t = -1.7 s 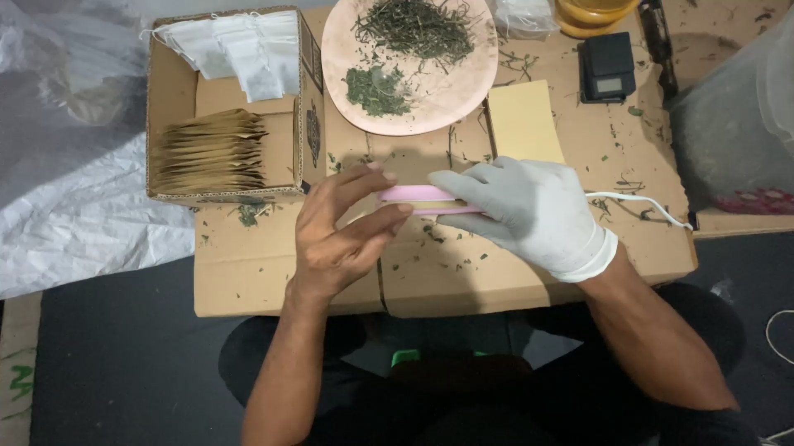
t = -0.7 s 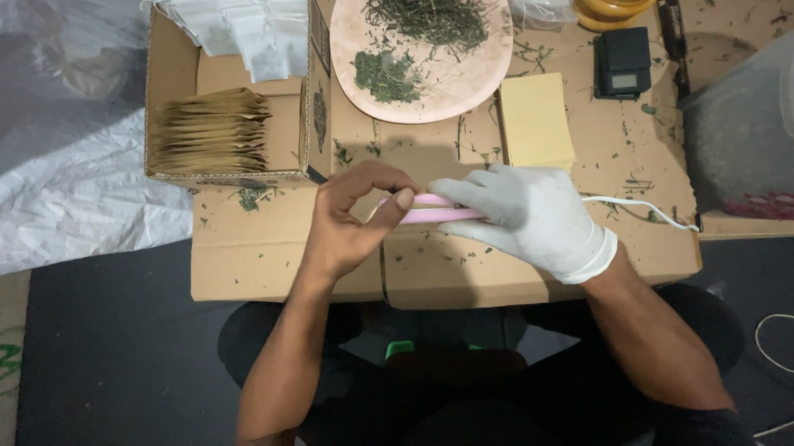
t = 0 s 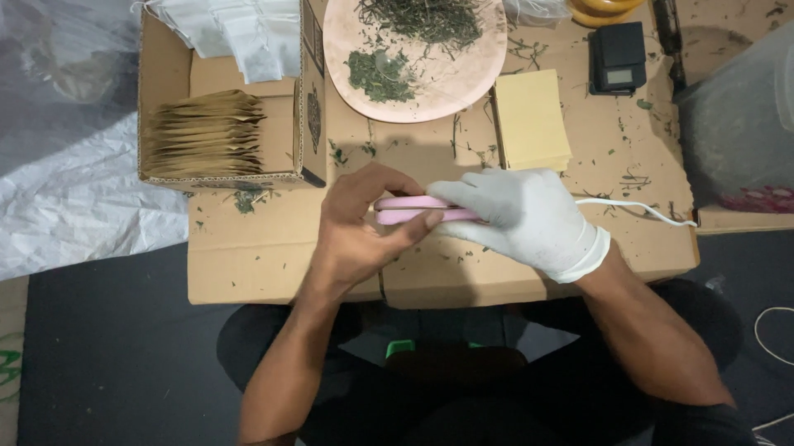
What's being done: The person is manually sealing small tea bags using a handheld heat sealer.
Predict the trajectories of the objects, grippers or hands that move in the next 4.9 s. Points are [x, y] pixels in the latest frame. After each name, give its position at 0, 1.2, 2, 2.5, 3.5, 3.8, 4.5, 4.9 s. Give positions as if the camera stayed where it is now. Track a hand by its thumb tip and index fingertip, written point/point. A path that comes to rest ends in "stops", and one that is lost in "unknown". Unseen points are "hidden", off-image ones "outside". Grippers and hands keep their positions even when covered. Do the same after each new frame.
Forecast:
pink handheld heat sealer: [442, 209] [451, 208] [446, 203] [446, 201] [440, 206] [442, 203] [449, 198] [465, 183]
brown paper sachet: [412, 209] [424, 207] [418, 204] [424, 202] [409, 211] [410, 206] [423, 199] [432, 206]
left hand: [439, 218]/[419, 197] [394, 191]/[395, 193] [426, 206]/[424, 189] [401, 203]/[408, 183] [439, 218]/[423, 186] [430, 211]/[416, 183] [407, 203]/[402, 176] [412, 206]/[419, 177]
right hand: [441, 228]/[439, 199] [450, 224]/[444, 195] [441, 223]/[440, 191] [444, 218]/[441, 188] [439, 221]/[435, 186] [438, 219]/[438, 188] [445, 211]/[449, 187] [463, 203]/[466, 169]

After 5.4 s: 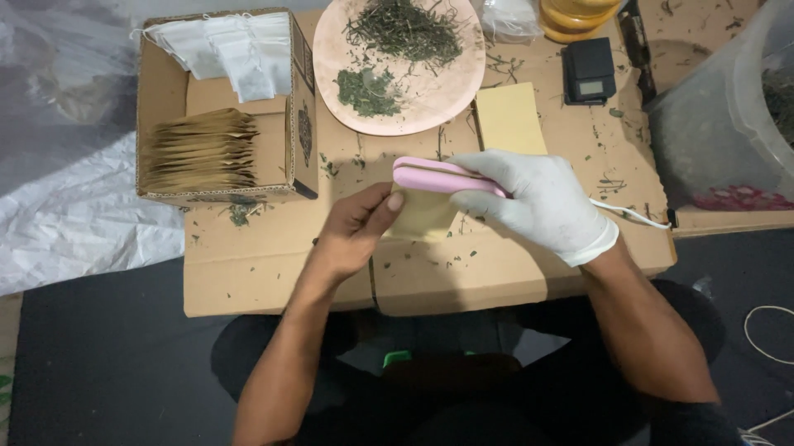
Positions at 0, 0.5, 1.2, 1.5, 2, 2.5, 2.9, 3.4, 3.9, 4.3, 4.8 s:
pink handheld heat sealer: [457, 178] [461, 176] [596, 124] [601, 131] [591, 144] [590, 148] [604, 161] stops
brown paper sachet: [423, 211] [423, 211] [400, 179] [397, 176] [391, 171] [395, 170] [400, 167] [411, 167] [420, 203] [286, 84] [231, 65]
left hand: [393, 201]/[412, 190] [392, 192]/[415, 187] [372, 177]/[390, 175] [368, 173]/[385, 173] [362, 172]/[379, 163] [365, 170]/[382, 168] [365, 174]/[385, 165] [367, 172]/[338, 132] [409, 208]/[420, 187] [250, 85]/[253, 71] [192, 58]/[194, 40]
right hand: [460, 207]/[458, 164] [462, 204]/[453, 163] [585, 148]/[602, 103] [586, 150]/[610, 130] [578, 162]/[606, 150] [584, 147]/[603, 135] [449, 191]/[443, 175] [449, 175]/[450, 164] [435, 198]/[426, 193] [473, 179]/[465, 156] [461, 202]/[450, 187]

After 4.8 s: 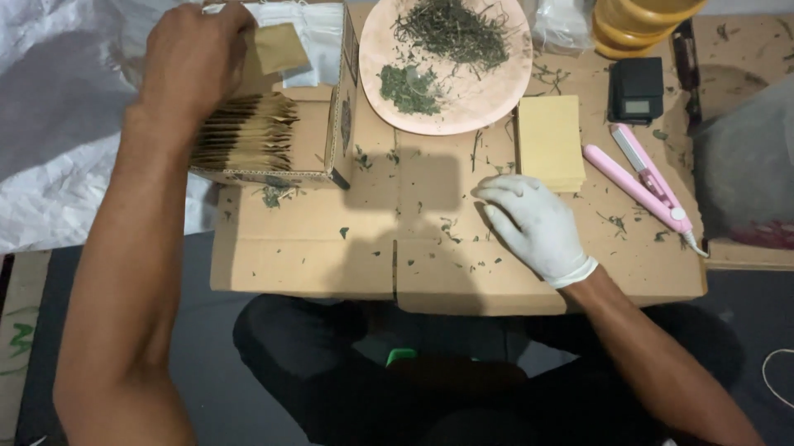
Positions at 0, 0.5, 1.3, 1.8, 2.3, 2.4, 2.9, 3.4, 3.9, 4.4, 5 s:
brown paper sachet: [273, 51] [270, 80] [282, 101] hidden hidden hidden hidden hidden hidden hidden hidden
left hand: [237, 41]/[240, 23] [241, 74]/[230, 57] [292, 72]/[262, 101] [278, 85]/[275, 97] [273, 58]/[273, 59] [304, 78]/[299, 73] [466, 203]/[459, 197] [459, 198]/[453, 191] [451, 192]/[450, 185] [447, 190]/[440, 184] [394, 161]/[394, 163]
right hand: [488, 210]/[479, 194] [483, 216]/[475, 198] [481, 218]/[475, 201] [482, 220]/[475, 203] [481, 219]/[476, 203] [482, 219]/[477, 204] [470, 217]/[470, 203] stops

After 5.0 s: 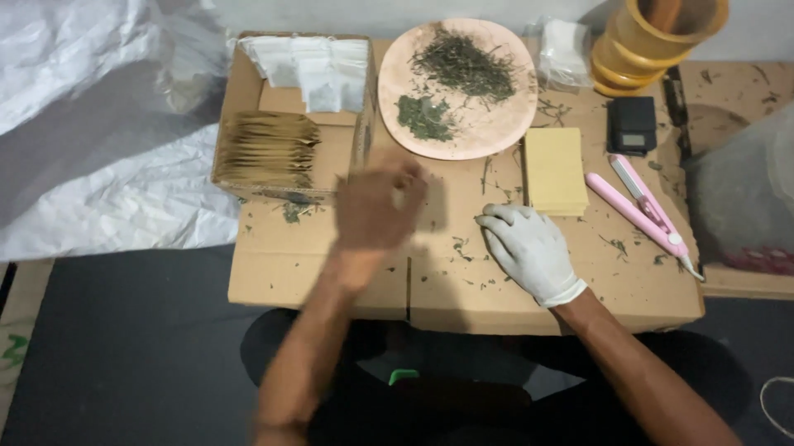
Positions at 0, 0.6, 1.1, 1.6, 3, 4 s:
left hand: [420, 176]/[418, 179] [265, 47]/[278, 20] [283, 65]/[269, 30] [261, 46]/[263, 1] [250, 8]/outside outside

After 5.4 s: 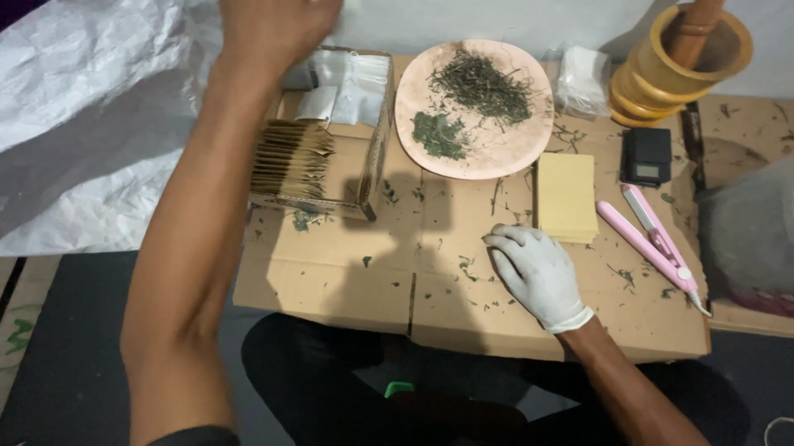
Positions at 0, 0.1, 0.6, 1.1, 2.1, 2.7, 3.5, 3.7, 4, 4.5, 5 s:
pink handheld heat sealer: [649, 238] [649, 238] [649, 238] [649, 238] [649, 238] [649, 238] [649, 238] [645, 236] [640, 234] [654, 243] [564, 262]
white filled tea bag: [350, 19] [390, 38] [515, 231] [502, 248] [513, 242] [502, 251] [494, 248] [469, 234] [464, 227] [456, 228] [477, 254]
left hand: [335, 9]/[333, 0] [363, 28]/[362, 18] [506, 226]/[500, 223] [497, 257]/[516, 225] [446, 203]/[451, 221] [483, 242]/[476, 227] [491, 261]/[477, 197] [460, 244]/[452, 189] [457, 241]/[448, 188] [448, 243]/[447, 203] [465, 266]/[475, 216]
right hand: [494, 250]/[487, 242] [498, 254]/[490, 236] [523, 233]/[510, 226] [506, 251]/[500, 262] [520, 224]/[519, 227] [512, 236]/[513, 245] [519, 232]/[517, 226] [596, 221]/[615, 198] [614, 255]/[658, 255] [643, 267]/[671, 236] [569, 295]/[564, 241]

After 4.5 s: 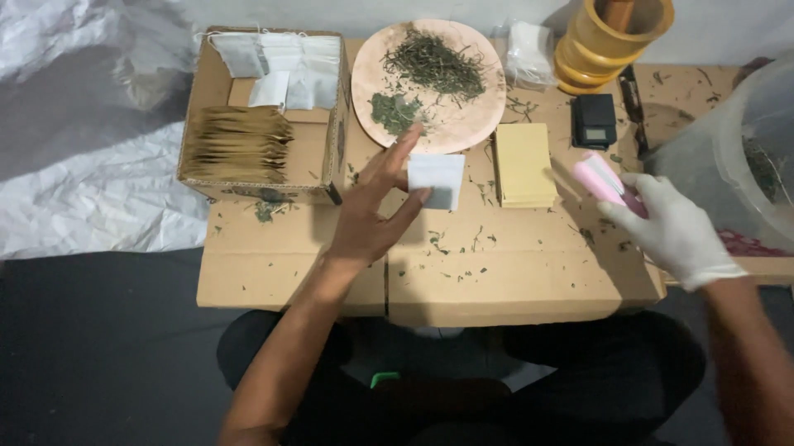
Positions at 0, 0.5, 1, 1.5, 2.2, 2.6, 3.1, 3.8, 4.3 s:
pink handheld heat sealer: [615, 191] [538, 207] [508, 209] [510, 210] [498, 204] [492, 199] [499, 198] [498, 201] [486, 213]
white filled tea bag: [435, 181] [457, 203] [471, 220] [475, 224] [466, 202] hidden hidden hidden hidden
left hand: [429, 197]/[425, 156] [446, 218]/[452, 164] [456, 228]/[467, 177] [460, 221]/[473, 174] [460, 222]/[462, 177] [460, 206]/[473, 186] [460, 211]/[479, 206] [455, 218]/[465, 193] [446, 210]/[450, 201]
right hand: [608, 212]/[630, 183] [545, 234]/[536, 188] [508, 232]/[496, 195] [498, 229]/[491, 190] [488, 223]/[489, 197] [478, 214]/[474, 181] [477, 215]/[478, 193] [475, 216]/[477, 196] [471, 230]/[472, 210]

